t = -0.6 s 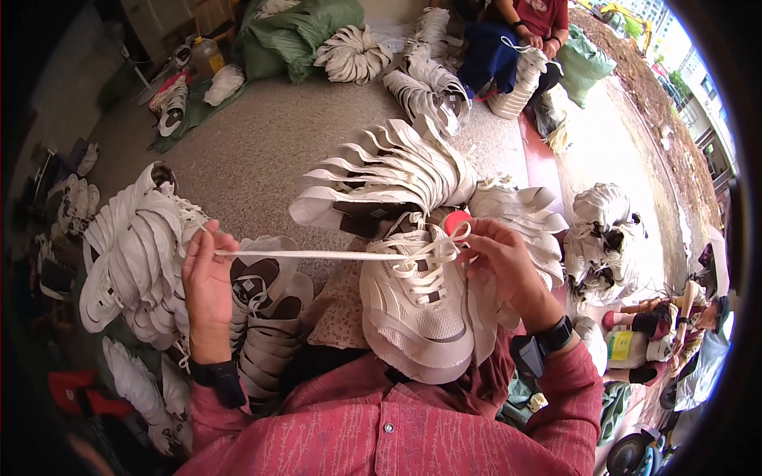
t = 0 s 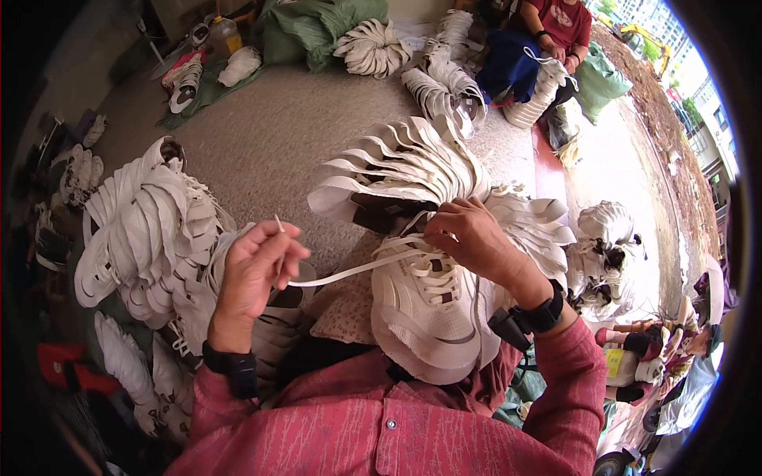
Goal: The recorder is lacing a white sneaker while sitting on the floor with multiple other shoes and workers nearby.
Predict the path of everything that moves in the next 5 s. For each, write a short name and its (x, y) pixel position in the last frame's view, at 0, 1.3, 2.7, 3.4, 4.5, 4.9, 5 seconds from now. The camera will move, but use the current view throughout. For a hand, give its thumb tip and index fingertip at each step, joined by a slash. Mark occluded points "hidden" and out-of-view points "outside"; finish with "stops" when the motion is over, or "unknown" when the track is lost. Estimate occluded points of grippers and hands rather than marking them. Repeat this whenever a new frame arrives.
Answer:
white shoelace: (411, 255) (420, 258) (425, 271) (434, 258) (438, 256) (427, 267) (426, 267)
left hand: (278, 233)/(291, 223) (392, 248)/(387, 251) (405, 264)/(400, 250) (417, 269)/(416, 258) (414, 281)/(414, 266) (381, 308)/(376, 287) (378, 306)/(372, 283)
right hand: (434, 239)/(433, 236) (431, 257)/(430, 251) (415, 256)/(408, 251) (451, 209)/(452, 210) (468, 273)/(463, 259) (453, 272)/(463, 255) (452, 276)/(465, 260)

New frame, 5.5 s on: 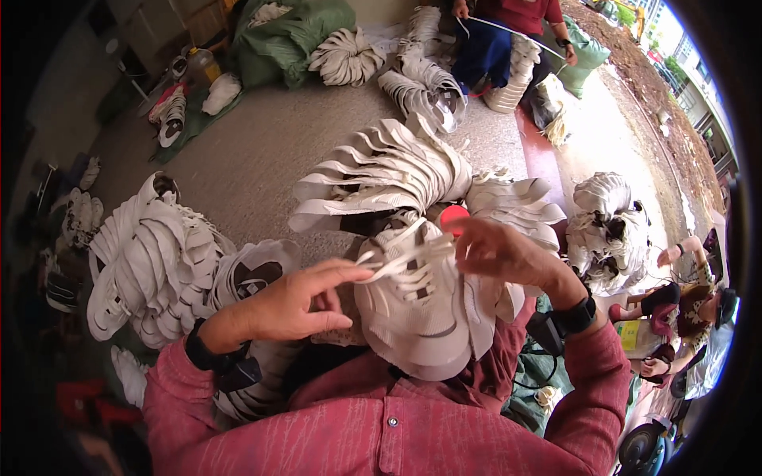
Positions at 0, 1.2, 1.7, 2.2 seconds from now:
white sneaker upper: (413, 297) (415, 250) (379, 257) (396, 194)
white shoelace: (405, 257) (407, 223) (366, 242) hidden
left hand: (346, 323)/(367, 277) (367, 287)/(386, 227) (353, 178)/(342, 171) (377, 199)/(358, 182)
right hand: (461, 273)/(454, 251) (450, 252)/(443, 223) (434, 255)/(433, 241) (431, 217)/(433, 214)

